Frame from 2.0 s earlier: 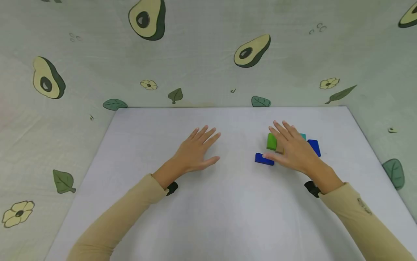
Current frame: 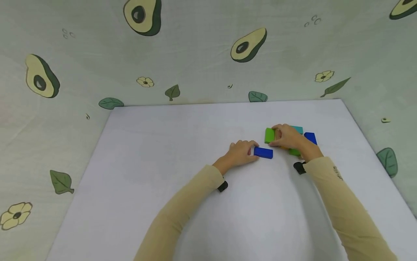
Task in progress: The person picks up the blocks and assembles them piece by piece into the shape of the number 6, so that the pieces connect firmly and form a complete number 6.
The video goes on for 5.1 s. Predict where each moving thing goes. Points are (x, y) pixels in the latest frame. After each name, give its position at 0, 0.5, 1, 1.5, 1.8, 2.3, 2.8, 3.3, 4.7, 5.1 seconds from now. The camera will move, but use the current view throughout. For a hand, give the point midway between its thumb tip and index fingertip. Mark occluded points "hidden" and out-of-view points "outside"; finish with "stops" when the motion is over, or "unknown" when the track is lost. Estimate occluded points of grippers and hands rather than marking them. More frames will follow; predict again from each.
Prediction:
blue rectangular block: (263, 153) (263, 153) (261, 152) (251, 145) (242, 141) (226, 137) (214, 139) (209, 139) stops
green rectangular block: (270, 136) (269, 136) (269, 135) (267, 132) (263, 130) (253, 131) (240, 131) (231, 131) (216, 127) (217, 126)
left hand: (261, 152) (261, 153) (260, 152) (248, 147) (239, 145) (222, 142) (211, 144) (205, 145) (207, 138) (207, 138)
right hand: (274, 136) (274, 136) (274, 135) (272, 133) (268, 131) (257, 132) (243, 132) (233, 132) (220, 124) (220, 124)

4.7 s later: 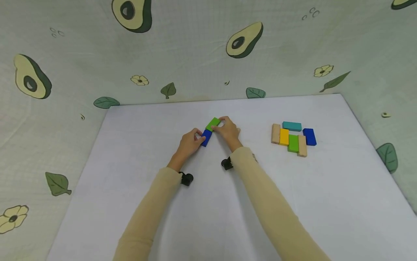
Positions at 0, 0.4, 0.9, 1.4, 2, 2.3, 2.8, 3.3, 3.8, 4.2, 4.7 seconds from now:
right hand: (217, 122) (217, 122) (218, 122) (219, 121) (221, 120) (232, 124) (268, 126) (307, 136) (311, 147) (308, 151) (308, 152)

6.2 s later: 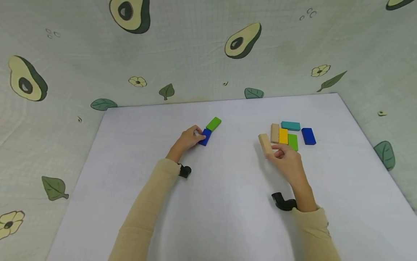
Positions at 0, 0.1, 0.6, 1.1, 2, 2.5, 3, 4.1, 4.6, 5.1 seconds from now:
plain wooden block: (266, 144) (259, 147) (236, 156) (218, 161) (206, 160) (204, 156) stops
right hand: (273, 151) (266, 154) (241, 162) (223, 166) (211, 163) (208, 160) (208, 159) (207, 158) (226, 149) (260, 138)

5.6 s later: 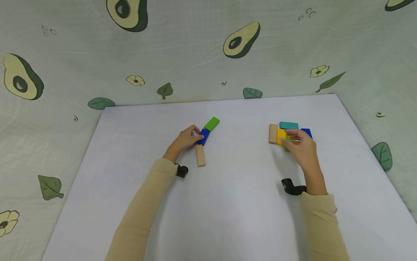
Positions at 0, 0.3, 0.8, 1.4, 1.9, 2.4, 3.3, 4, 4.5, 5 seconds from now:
blue rectangular block: (307, 133) (307, 133) (307, 133) (307, 137) (307, 137) (308, 136) (289, 140) (267, 149) (248, 158) (234, 165)
right hand: (287, 135) (303, 133) (314, 136) (314, 142) (316, 142) (317, 140) (299, 145) (274, 154) (256, 164) (242, 172)

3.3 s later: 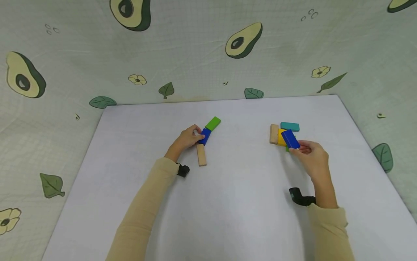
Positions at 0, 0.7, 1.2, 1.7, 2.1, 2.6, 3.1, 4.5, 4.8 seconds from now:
blue rectangular block: (291, 140) (268, 149) (249, 158) (236, 165) (225, 171) (217, 173) (214, 174) stops
right hand: (300, 145) (275, 155) (257, 164) (243, 172) (233, 178) (224, 179) (219, 180) stops

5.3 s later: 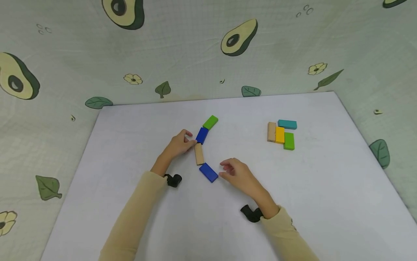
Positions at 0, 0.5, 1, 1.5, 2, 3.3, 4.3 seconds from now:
left hand: (194, 139) (195, 153) (197, 166) (201, 172) (203, 172) stops
right hand: (222, 171) (247, 156) (273, 143) (291, 139) (295, 138) (292, 140) (293, 148)

